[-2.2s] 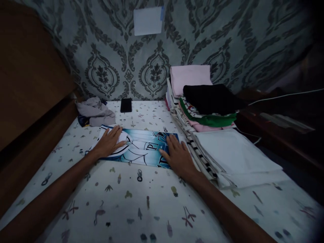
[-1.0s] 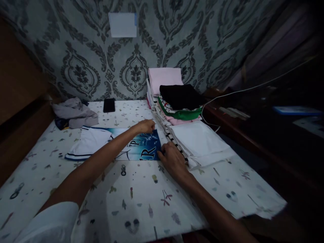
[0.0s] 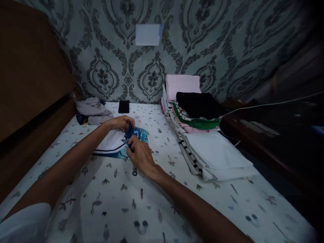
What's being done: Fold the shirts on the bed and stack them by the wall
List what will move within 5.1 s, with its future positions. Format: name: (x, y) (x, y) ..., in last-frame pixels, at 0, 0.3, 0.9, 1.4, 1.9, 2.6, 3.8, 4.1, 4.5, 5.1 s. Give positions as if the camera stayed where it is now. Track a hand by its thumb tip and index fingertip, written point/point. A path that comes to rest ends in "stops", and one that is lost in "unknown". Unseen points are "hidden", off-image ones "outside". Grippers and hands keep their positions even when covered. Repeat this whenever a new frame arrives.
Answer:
blue and white spiderweb jersey: (124, 142) (120, 141) (122, 147) (139, 150) (122, 147) (115, 146) (138, 160) (239, 156) (236, 145) (223, 135)
left hand: (129, 130)/(133, 127) (124, 127)/(129, 128) (133, 136)/(131, 131) (153, 138)/(152, 137) (135, 130)/(136, 127) (125, 136)/(132, 135) (132, 137)/(127, 136) (192, 139)/(182, 130) (202, 139)/(192, 128) (212, 151)/(210, 134)
right hand: (130, 148)/(127, 144) (120, 153)/(118, 146) (138, 150)/(140, 152) (160, 152)/(167, 154) (132, 148)/(134, 146) (97, 166)/(100, 151) (155, 155)/(157, 148) (230, 139)/(226, 128) (233, 132)/(229, 126) unknown

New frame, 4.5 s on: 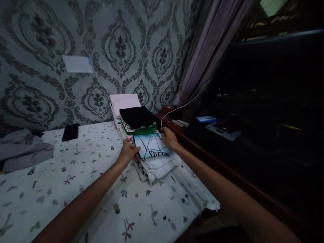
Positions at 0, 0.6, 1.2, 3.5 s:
blue and white spiderweb jersey: (151, 146) (144, 142) (151, 144) (144, 145)
grey printed T-shirt: (23, 150) (23, 150) (23, 150) (84, 176)
left hand: (140, 146)/(132, 139) (150, 153)/(146, 139) (138, 138)/(136, 135) (46, 210)/(57, 188)

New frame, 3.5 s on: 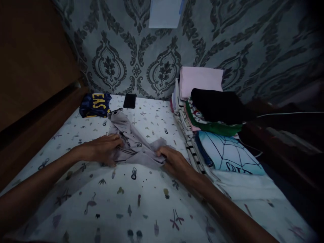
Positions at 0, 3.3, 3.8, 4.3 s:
grey printed T-shirt: (136, 145) (140, 152) (136, 155) (134, 157)
left hand: (116, 161)/(122, 148) (79, 173)/(84, 173) (129, 112)/(128, 109) (118, 110)/(114, 106)

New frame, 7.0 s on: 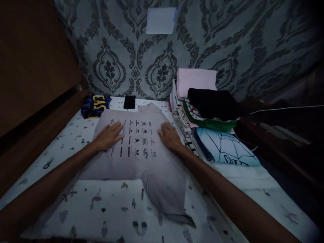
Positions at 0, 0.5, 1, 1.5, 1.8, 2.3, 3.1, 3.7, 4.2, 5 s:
grey printed T-shirt: (138, 146) (136, 147) (137, 140) (135, 133) stops
left hand: (122, 135)/(123, 126) (99, 181)/(105, 172) (95, 143)/(94, 143) (105, 136)/(98, 136) (101, 139)/(94, 140) (101, 133)/(99, 133) (99, 135)/(97, 135) (97, 136)/(95, 135) (98, 137)/(97, 136) (140, 152)/(138, 149)
right hand: (158, 131)/(159, 125) (186, 233)/(169, 191) (181, 149)/(176, 153) (170, 142)/(172, 139) (176, 144)/(178, 150) (166, 134)/(166, 138) (161, 126)/(162, 127) (172, 134)/(174, 129) (186, 151)/(178, 141) (188, 149)/(185, 150)

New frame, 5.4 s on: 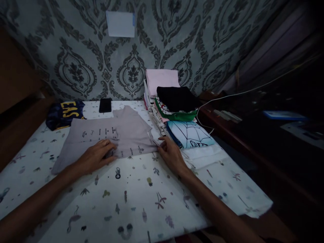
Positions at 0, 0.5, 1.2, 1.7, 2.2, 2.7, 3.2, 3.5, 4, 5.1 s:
grey printed T-shirt: (109, 137) (106, 138) (109, 137) (112, 142) (111, 141) (108, 145) (113, 145) (112, 144) (113, 144) (110, 144)
left hand: (116, 155)/(115, 150) (141, 129)/(141, 128) (126, 143)/(128, 135) (82, 122)/(85, 118) (81, 119)/(83, 119) (70, 142)/(75, 144) (78, 139)/(85, 137) (133, 152)/(137, 150) (99, 143)/(105, 138) (85, 138)/(84, 129)
right hand: (160, 147)/(158, 140) (159, 148)/(156, 143) (134, 135)/(132, 129) (130, 113)/(130, 112) unknown

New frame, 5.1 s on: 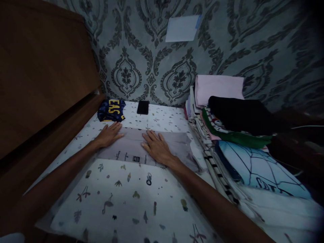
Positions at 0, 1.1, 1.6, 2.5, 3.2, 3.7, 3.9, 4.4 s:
grey printed T-shirt: (143, 146) (166, 149) (162, 149) (165, 147) (180, 150) (183, 150) stops
left hand: (123, 134)/(123, 126) (158, 129)/(155, 129) (155, 146)/(154, 135) (163, 137)/(159, 130) (192, 159)/(190, 144) (189, 167)/(187, 156) (178, 168)/(181, 166) (183, 164)/(184, 159)
right hand: (142, 144)/(143, 135) (155, 159)/(158, 153) (163, 146)/(159, 139) (179, 129)/(167, 128) (201, 150)/(199, 139) (206, 178)/(205, 170) (205, 176)/(201, 172) (206, 175)/(199, 161)

